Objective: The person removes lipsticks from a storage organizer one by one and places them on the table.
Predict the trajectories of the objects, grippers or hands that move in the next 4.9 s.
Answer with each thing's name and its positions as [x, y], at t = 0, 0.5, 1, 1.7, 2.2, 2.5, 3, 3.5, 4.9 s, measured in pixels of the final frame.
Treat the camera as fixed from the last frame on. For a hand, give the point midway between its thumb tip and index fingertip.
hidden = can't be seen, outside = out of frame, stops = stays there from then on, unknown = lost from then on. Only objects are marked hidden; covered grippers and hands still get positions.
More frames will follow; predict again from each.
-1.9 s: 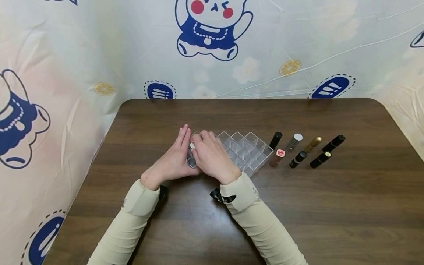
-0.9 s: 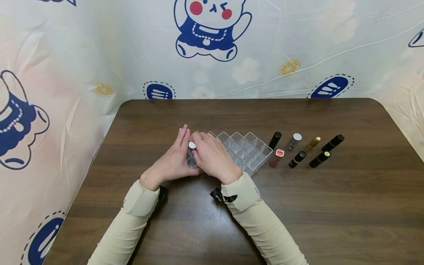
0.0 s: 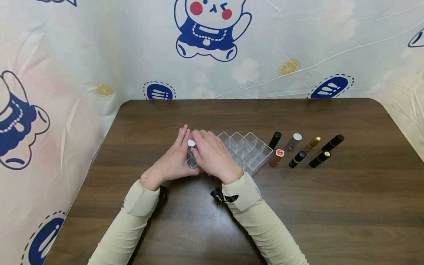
pink lipstick with silver cap and white end label: [192, 147] [193, 144] [195, 143] [197, 140] [197, 139] [200, 138] [205, 138] [214, 136] [237, 132]
right hand: [186, 144] [185, 141] [187, 140] [189, 137] [189, 137] [192, 136] [197, 137] [205, 136] [231, 130]

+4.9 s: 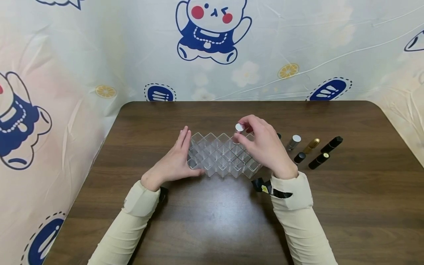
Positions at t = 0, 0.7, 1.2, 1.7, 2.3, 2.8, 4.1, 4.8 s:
pink lipstick with silver cap and white end label: [237, 133] [261, 130] [269, 130] [295, 127] [324, 129] [333, 131] [345, 139] [347, 145]
right hand: [231, 131] [256, 128] [265, 125] [295, 122] [325, 125] [334, 127] [347, 135] [347, 142]

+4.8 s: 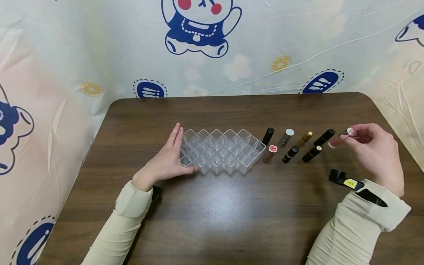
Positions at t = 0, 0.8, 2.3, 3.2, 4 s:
pink lipstick with silver cap and white end label: [341, 138] [337, 146] [332, 153] [333, 154] hidden
right hand: [340, 135] [337, 143] [333, 150] [333, 152] unknown

